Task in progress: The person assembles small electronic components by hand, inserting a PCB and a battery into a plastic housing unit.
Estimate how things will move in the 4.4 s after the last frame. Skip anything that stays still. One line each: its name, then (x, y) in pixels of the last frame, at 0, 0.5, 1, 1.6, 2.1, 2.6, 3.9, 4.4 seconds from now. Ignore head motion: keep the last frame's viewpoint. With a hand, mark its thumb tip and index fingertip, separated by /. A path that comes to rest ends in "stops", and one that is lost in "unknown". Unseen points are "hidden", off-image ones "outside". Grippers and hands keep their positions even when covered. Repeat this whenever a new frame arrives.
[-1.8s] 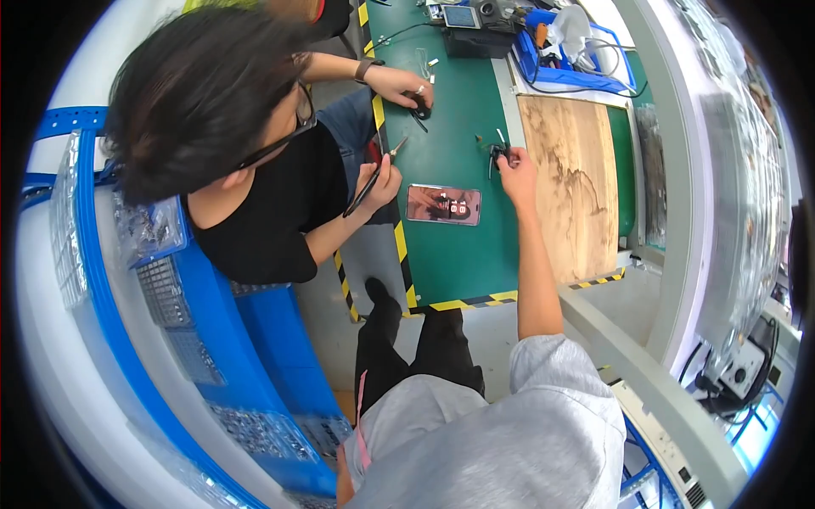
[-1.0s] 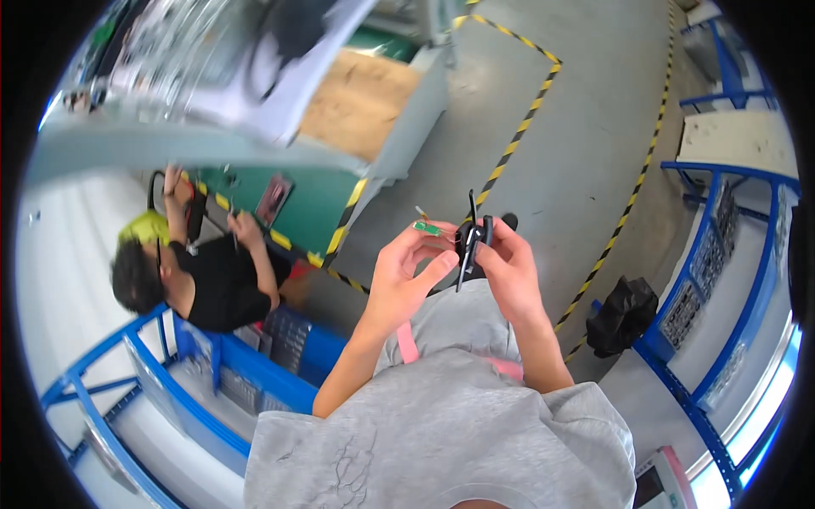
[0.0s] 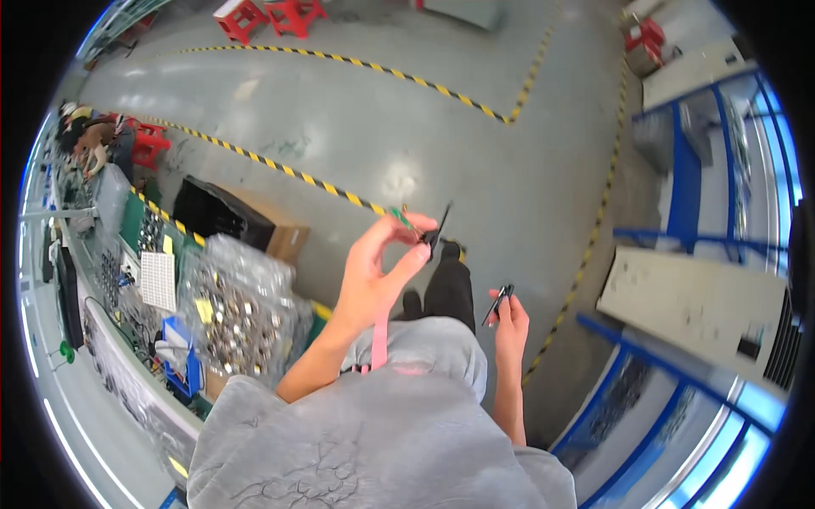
black earpiece with wired circuit board: (430, 238) (312, 60) (227, 13) (190, 3) outside outside outside outside
black earpiece with wired circuit board: (503, 295) (404, 64) (317, 5) outside outside stops
left hand: (424, 253)/(426, 229) (315, 54)/(318, 59) (230, 9)/(233, 12) (194, 0)/(195, 2) outside outside stops
right hand: (505, 297)/(492, 295) (406, 66)/(410, 74) (320, 8)/(322, 12) outside outside outside outside outside

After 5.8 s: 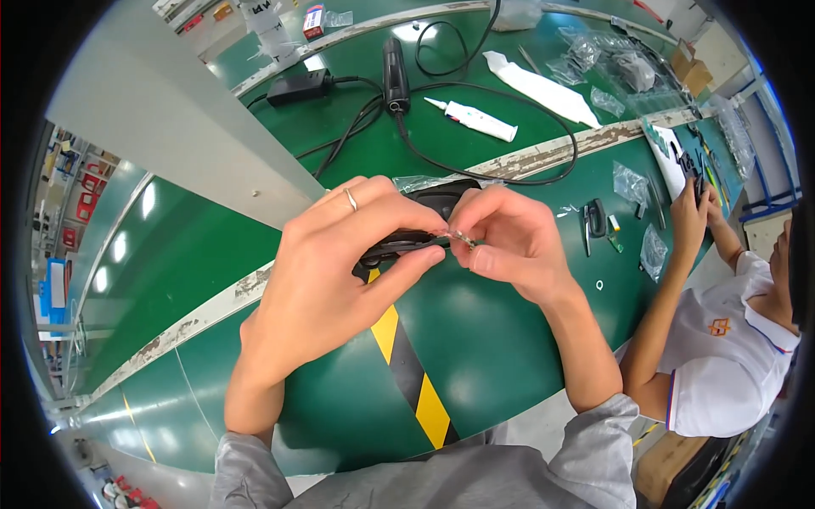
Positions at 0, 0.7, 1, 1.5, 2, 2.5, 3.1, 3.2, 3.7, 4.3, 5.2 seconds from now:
black earpiece with wired circuit board: (405, 244) (399, 253) (403, 250) (438, 249) (463, 259) (470, 275) (460, 277) (460, 283) (460, 288) (442, 282) (291, 326)
left hand: (421, 253)/(429, 225) (413, 266)/(425, 230) (419, 257)/(432, 227) (428, 273)/(449, 218) (438, 269)/(450, 222) (446, 287)/(454, 254) (437, 280)/(455, 247) (441, 287)/(458, 252) (443, 279)/(454, 263) (445, 289)/(453, 266) (301, 310)/(280, 300)
right hand: (476, 258)/(460, 228) (484, 269)/(489, 225) (485, 259)/(492, 221) (507, 219)/(496, 199) (511, 231)/(504, 204) (498, 252)/(507, 216) (500, 261)/(509, 236) (499, 265)/(510, 239) (488, 276)/(500, 254) (491, 252)/(498, 218) (349, 303)/(311, 258)

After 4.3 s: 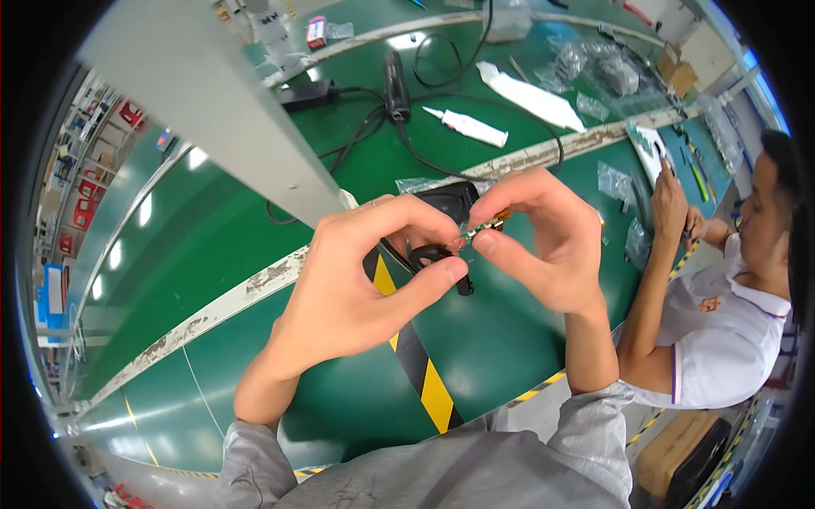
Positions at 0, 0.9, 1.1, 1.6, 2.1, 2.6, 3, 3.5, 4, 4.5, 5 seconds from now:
black earpiece with wired circuit board: (442, 261) (327, 285) (325, 289) (345, 272) (337, 277) (328, 268) (356, 276) (345, 285) (346, 291) (319, 304) (317, 310)
left hand: (444, 266)/(450, 247) (336, 272)/(322, 261) (329, 279)/(315, 269) (349, 306)/(327, 245) (348, 299)/(324, 254) (317, 289)/(285, 252) (313, 292)/(302, 280) (323, 297)/(302, 286) (326, 299)/(298, 290) (334, 308)/(273, 271) (339, 315)/(301, 286)
right hand: (481, 236)/(485, 207) (375, 264)/(354, 225) (375, 262)/(362, 227) (387, 236)/(380, 204) (385, 258)/(377, 222) (404, 260)/(371, 232) (404, 261)/(384, 243) (390, 284)/(383, 257) (406, 278)/(377, 263) (398, 288)/(364, 280) (399, 297)/(357, 302)

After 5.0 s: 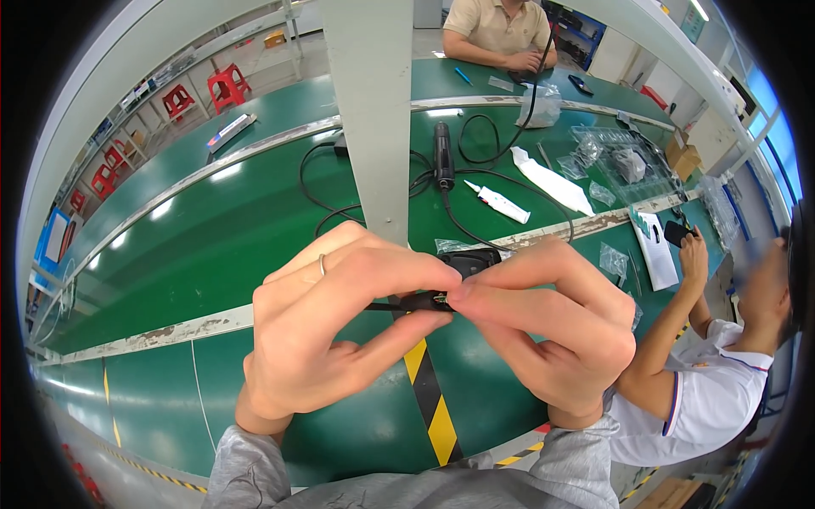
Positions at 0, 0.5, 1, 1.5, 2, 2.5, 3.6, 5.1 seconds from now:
black earpiece with wired circuit board: (427, 302) (450, 297) (455, 314) (459, 315) (447, 333) (459, 330) (440, 349) (433, 328)
left hand: (433, 313)/(436, 277) (431, 313)/(420, 287) (433, 332)/(416, 322) (429, 334)/(406, 321) (439, 335)/(414, 310) (441, 337)/(440, 302) (440, 339)/(445, 329) (420, 317)/(419, 303)
right hand: (477, 305)/(469, 293) (482, 312)/(463, 300) (488, 357)/(487, 326) (483, 373)/(493, 337) (484, 363)/(483, 321) (488, 320)/(491, 293) (450, 281)/(441, 283) (444, 308)/(445, 303)

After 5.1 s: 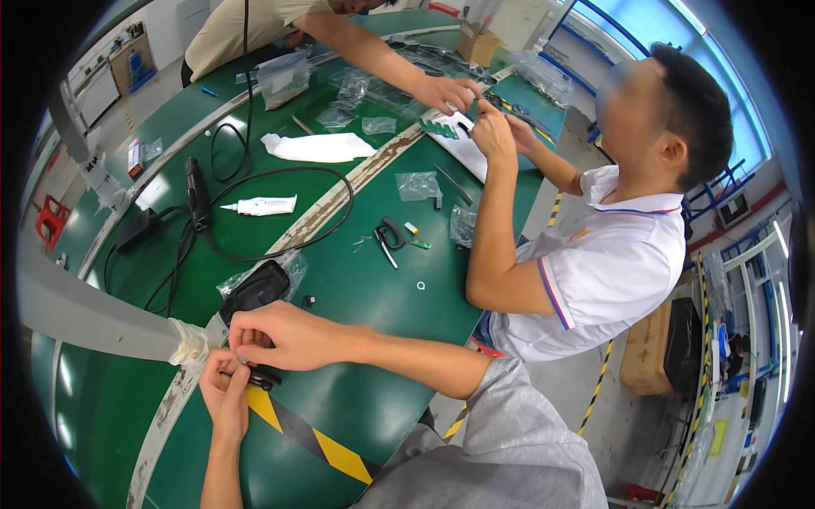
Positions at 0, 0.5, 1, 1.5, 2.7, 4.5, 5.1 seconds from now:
left hand: (247, 368)/(238, 356) (243, 368)/(242, 366) (251, 375)/(245, 371) (250, 368)/(248, 368) (260, 360)/(265, 361) (249, 364)/(242, 357) (247, 360)/(245, 356)
right hand: (245, 356)/(246, 350) (243, 353)/(247, 349) (248, 363)/(242, 357) (251, 356)/(245, 350) (267, 346)/(256, 341) (249, 362)/(242, 351) (250, 360)/(243, 349)

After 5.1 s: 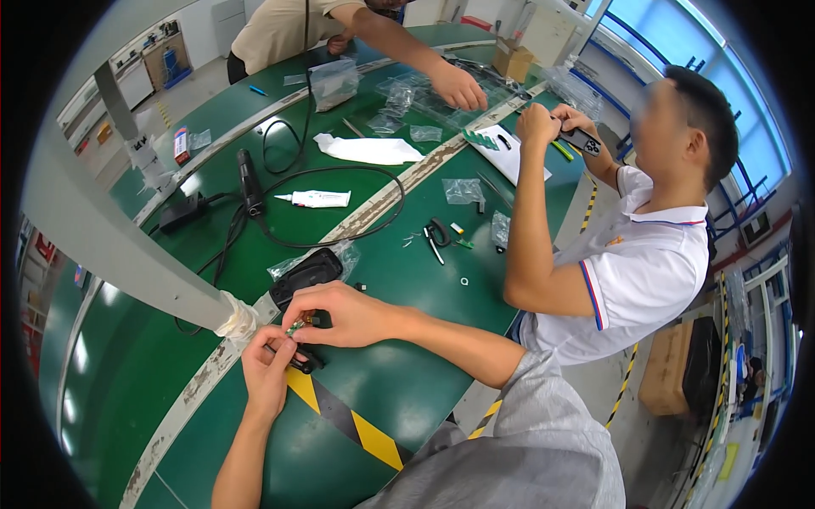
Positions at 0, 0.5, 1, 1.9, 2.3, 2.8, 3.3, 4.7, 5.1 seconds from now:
black earpiece with wired circuit board: (301, 358) (301, 359) (302, 358) (292, 357) (294, 357) (300, 354) (290, 354) (282, 363) (288, 363)
left hand: (292, 341)/(290, 337) (289, 340)/(286, 336) (288, 340)/(287, 333) (276, 335)/(276, 335) (277, 336)/(276, 330) (291, 339)/(284, 324) (285, 347)/(274, 319) (287, 354)/(282, 342) (297, 359)/(294, 348)
right hand: (299, 339)/(292, 328) (299, 342)/(289, 331) (299, 343)/(289, 330) (292, 342)/(282, 331) (293, 344)/(284, 333) (294, 337)/(291, 326) (294, 334)/(290, 328) (299, 350)/(293, 347) (329, 276)/(321, 262)

